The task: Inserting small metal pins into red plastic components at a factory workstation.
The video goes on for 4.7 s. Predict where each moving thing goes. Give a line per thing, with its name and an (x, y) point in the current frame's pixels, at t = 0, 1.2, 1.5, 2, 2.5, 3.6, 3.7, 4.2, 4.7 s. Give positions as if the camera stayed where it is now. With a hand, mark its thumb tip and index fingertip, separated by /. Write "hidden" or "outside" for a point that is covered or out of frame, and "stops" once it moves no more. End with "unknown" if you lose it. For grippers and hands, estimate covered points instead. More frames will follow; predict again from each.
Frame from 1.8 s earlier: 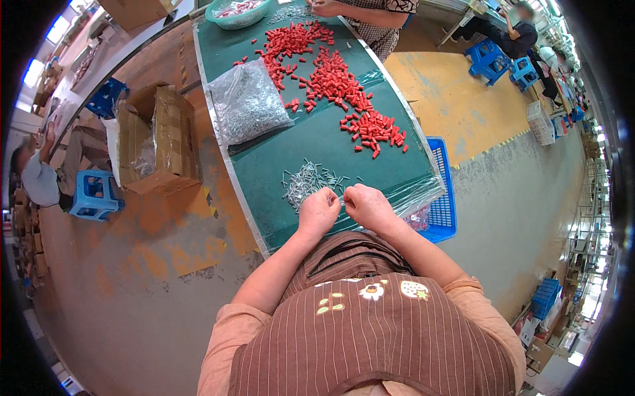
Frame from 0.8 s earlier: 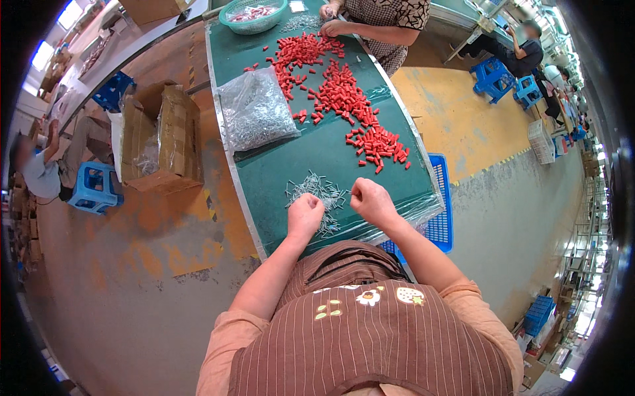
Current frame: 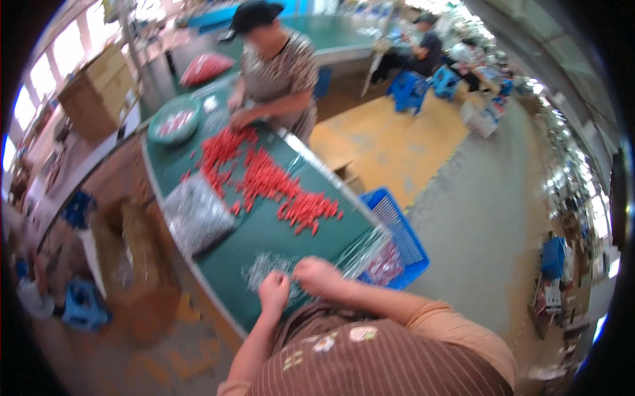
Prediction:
small clear zip bag: hidden hidden hidden hidden (295, 282) (299, 277) (299, 278) (303, 278) (305, 274)
left hand: (285, 279)/(283, 281) (283, 280)/(282, 282) (281, 274)/(281, 274) (283, 279)/(280, 281) (293, 274)/(292, 277) (297, 275)/(295, 279) stops
right hand: (305, 280)/(300, 277) (325, 238)/(325, 235) (324, 245)/(325, 243) (327, 251)/(325, 249) (300, 275)/(300, 270) (307, 282)/(308, 279) (308, 282)/(308, 279) (307, 281)/(308, 278) (311, 271)/(308, 266)

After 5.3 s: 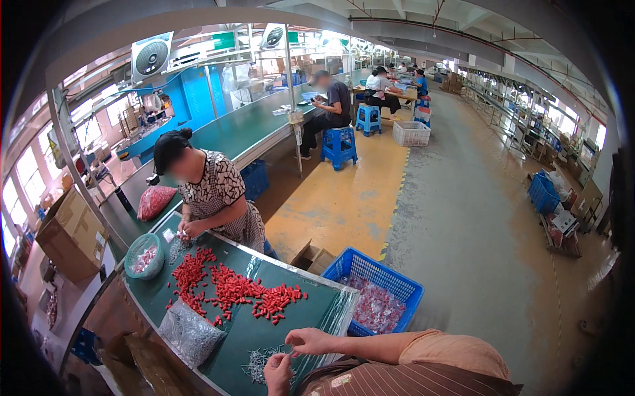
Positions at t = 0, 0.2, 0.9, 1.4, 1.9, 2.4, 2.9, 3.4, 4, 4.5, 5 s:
small clear zip bag: (292, 353) (291, 354) (345, 287) hidden hidden hidden hidden hidden hidden hidden hidden
small clear zip bag: hidden hidden hidden hidden (306, 358) (307, 344) (308, 351) (295, 358) (298, 360) (299, 357) (275, 379)
left hand: (288, 358)/(289, 359) (288, 357)/(289, 357) (290, 362)/(285, 351) (305, 358)/(293, 345) (303, 353)/(304, 345) (296, 356)/(298, 348) (307, 353)/(308, 354) (296, 360)/(295, 361) (297, 358)/(296, 361) (298, 357)/(299, 359) (277, 379)/(278, 380)
right hand: (297, 350)/(290, 344) (294, 353)/(288, 347) (348, 289)/(346, 284) (300, 361)/(300, 358) (307, 356)/(311, 355) (310, 335)/(311, 334) (310, 350)/(304, 343) (300, 353)/(301, 348) (299, 355)/(301, 352) (302, 361)/(306, 359) (290, 347)/(289, 343)

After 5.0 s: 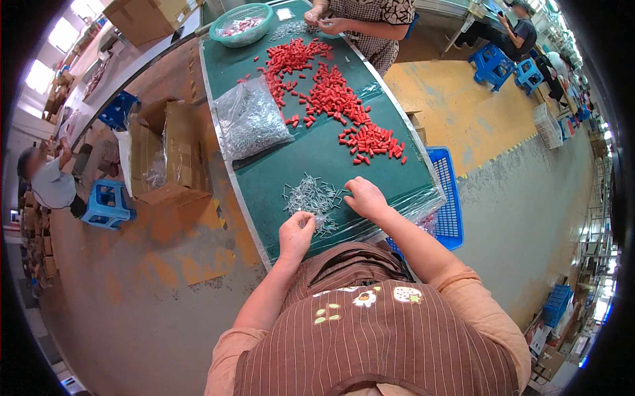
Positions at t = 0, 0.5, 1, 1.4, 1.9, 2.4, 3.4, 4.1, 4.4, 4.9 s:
small clear zip bag: (311, 220) (305, 222) (302, 219) (301, 216) (330, 207) (332, 204) (344, 204) (315, 212) (318, 205) (327, 208)
pinch of metal screws: (343, 192) (336, 190) (336, 194) (334, 198) (331, 203) (337, 203) (347, 204) hidden hidden hidden
pinch of red plastic plugs: hidden hidden hidden hidden hidden hidden hidden (351, 156) (335, 185) (344, 195)
left hand: (313, 221)/(313, 222) (304, 220)/(303, 223) (304, 220)/(303, 222) (303, 218)/(301, 219) (329, 205)/(324, 205) (333, 204)/(327, 208) (333, 204)/(333, 208) (318, 211)/(315, 210) (319, 203)/(314, 203) (331, 205)/(324, 206)
right hand: (350, 196)/(351, 191) (347, 192)/(346, 191) (344, 200)/(345, 198) (335, 198)/(336, 199) (337, 212)/(337, 207) (341, 211)/(340, 205) (363, 204)/(360, 203) (351, 169)/(352, 165) (341, 189)/(345, 187) (339, 211)/(341, 210)

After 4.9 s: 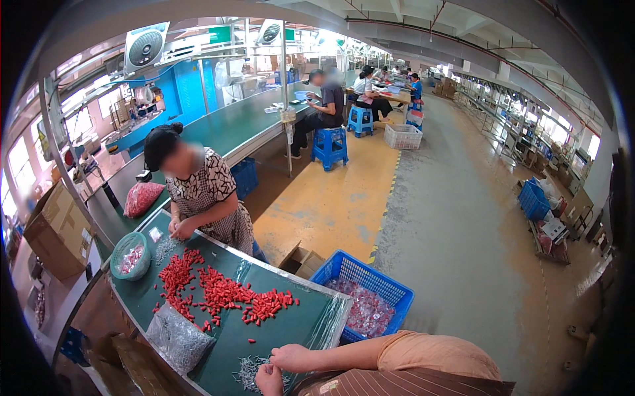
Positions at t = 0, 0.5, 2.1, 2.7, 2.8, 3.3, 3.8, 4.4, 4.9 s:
small clear zip bag: (275, 367) (283, 359) (288, 356) (283, 357) (283, 358) (288, 344) (316, 316) hidden hidden
pinch of red plastic plugs: (272, 353) (281, 357) hidden (285, 357) (285, 359) (292, 349) (317, 319) hidden hidden
left hand: (275, 364)/(273, 367) (282, 357)/(284, 358) (285, 357)/(286, 357) (277, 358)/(278, 359) (277, 359)/(278, 360) (292, 356)/(297, 356) (284, 360)/(291, 353) (298, 364)/(287, 345) (285, 359)/(288, 353)
right hand: (281, 365)/(282, 362) (288, 359)/(284, 355) (294, 352)/(289, 347) (288, 354)/(285, 349) (287, 357)/(285, 352) (293, 337)/(290, 332) (324, 312)/(322, 308) (294, 360)/(292, 355) (295, 344)/(296, 344)

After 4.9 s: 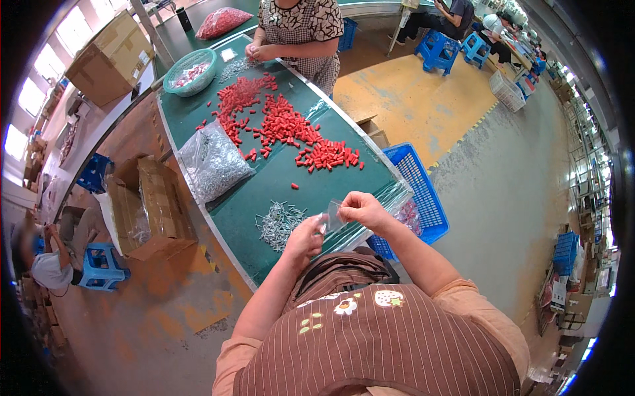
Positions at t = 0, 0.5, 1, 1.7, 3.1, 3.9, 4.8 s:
small clear zip bag: (335, 215) (335, 206) (319, 224) (313, 222) (321, 221) (313, 231) (282, 243)
left hand: (322, 224)/(328, 218) (311, 212)/(313, 222) (316, 224)/(317, 222) (313, 222)/(311, 224) (319, 229)/(317, 230) (308, 226)/(308, 229) (283, 242)/(280, 241)
right hand: (341, 212)/(341, 212) (338, 208)/(341, 212) (328, 226)/(328, 223) (322, 221)/(326, 216) (325, 229)/(327, 227) (317, 237)/(319, 232) (299, 227)/(299, 225)

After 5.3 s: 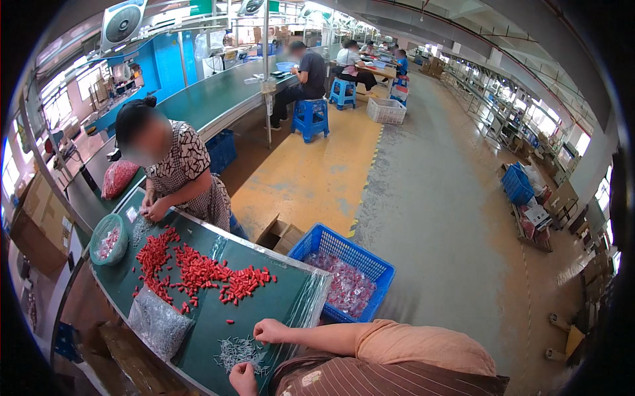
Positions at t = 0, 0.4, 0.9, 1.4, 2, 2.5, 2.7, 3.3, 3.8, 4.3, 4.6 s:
small clear zip bag: (251, 367) (256, 347) (256, 340) (257, 342) (255, 337) (256, 340) (253, 341) (256, 340) (260, 344) (258, 345) (259, 352)
pinch of metal screws: (255, 338) (255, 319) (254, 327) hidden hidden (258, 340) (255, 340) hidden hidden hidden hidden
pinch of red plastic plugs: hidden hidden hidden hidden hidden hidden hidden hidden hidden (263, 279) (261, 300)
left hand: (249, 366)/(248, 367) (249, 348)/(249, 350) (251, 343)/(249, 345) (256, 339)/(255, 343) (256, 338)/(255, 341) (250, 344)/(250, 344) (247, 344)/(245, 345) (257, 340)/(256, 342) (255, 345)/(255, 347) (254, 346)/(254, 349) (253, 352)/(252, 354)
right hand: (257, 340)/(258, 339) (258, 314)/(256, 315) (258, 324)/(255, 325) (261, 341)/(259, 340) (262, 335)/(257, 335) (271, 328)/(265, 326) (271, 335)/(266, 334) (261, 342)/(261, 338) (271, 280)/(276, 274) (270, 286)/(269, 280) (267, 310)/(267, 307)

